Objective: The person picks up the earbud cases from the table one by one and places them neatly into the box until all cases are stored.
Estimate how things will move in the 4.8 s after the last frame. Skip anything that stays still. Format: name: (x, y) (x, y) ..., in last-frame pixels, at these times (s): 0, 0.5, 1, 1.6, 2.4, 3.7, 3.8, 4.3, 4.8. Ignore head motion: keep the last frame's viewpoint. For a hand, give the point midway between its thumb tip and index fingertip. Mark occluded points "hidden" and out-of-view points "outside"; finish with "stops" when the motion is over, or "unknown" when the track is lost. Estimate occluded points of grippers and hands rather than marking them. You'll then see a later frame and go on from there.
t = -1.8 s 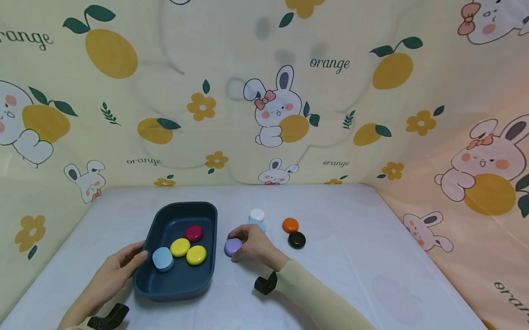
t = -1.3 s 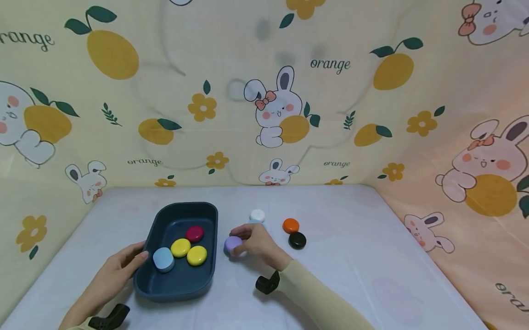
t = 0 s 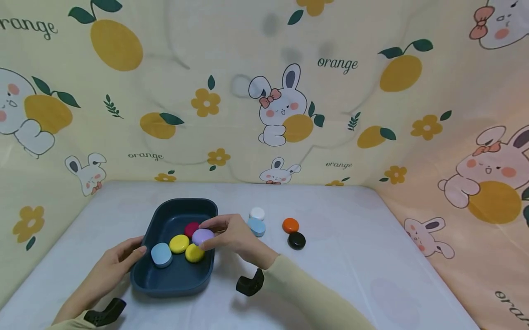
purple earbud case: (203, 237) (182, 255) (179, 259) (178, 269) stops
right hand: (204, 236) (183, 254) (180, 258) (178, 255) (203, 223) (264, 211) (264, 213) (260, 220) (258, 222)

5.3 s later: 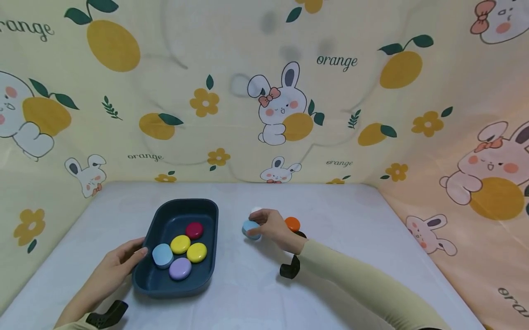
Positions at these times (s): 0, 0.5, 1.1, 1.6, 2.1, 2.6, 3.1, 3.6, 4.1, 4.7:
light blue earbud case: (251, 229) (250, 230) (250, 232) (247, 227) (226, 221) (195, 217) (175, 223) stops
right hand: (253, 225) (252, 228) (252, 230) (250, 225) (230, 218) (198, 216) (190, 214) (233, 190) (280, 199) (296, 215)

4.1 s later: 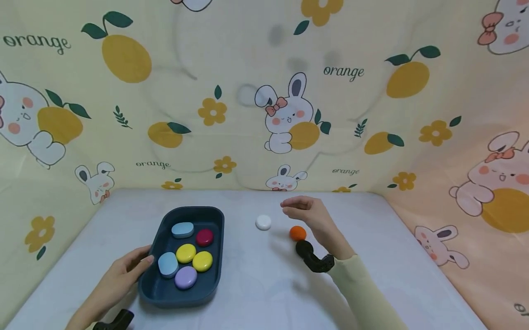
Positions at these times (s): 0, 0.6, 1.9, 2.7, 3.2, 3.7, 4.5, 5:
black earbud case: (304, 248) (304, 248) (303, 250) (301, 245) (281, 234) (230, 240) (189, 278) (200, 287)
right hand: (287, 207) (303, 223) (306, 245) (302, 244) (283, 234) (234, 238) (189, 277) (193, 274)

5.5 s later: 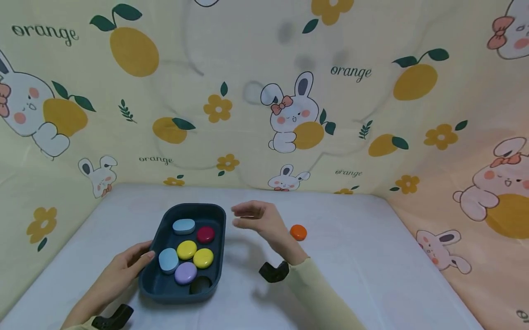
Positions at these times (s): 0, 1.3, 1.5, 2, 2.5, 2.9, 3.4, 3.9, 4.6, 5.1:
orange earbud case: (298, 232) (298, 232) (298, 233) (297, 233) (297, 233) (297, 232) (297, 226) (262, 225) (183, 260) (163, 286)
right hand: (239, 216) (302, 225) (301, 228) (302, 230) (301, 231) (301, 231) (300, 225) (265, 224) (187, 257) (179, 261)

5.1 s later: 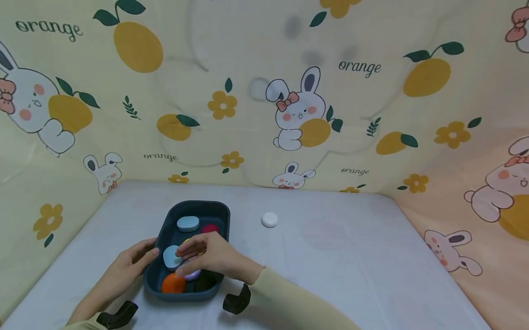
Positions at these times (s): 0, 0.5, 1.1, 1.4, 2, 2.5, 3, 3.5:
white earbud case: (269, 219) (269, 219) (269, 219) (269, 220) (270, 220) (269, 220) (260, 213) (222, 211)
right hand: (184, 260) (235, 212) (279, 203) (277, 211) (272, 219) (273, 219) (262, 213) (227, 210)

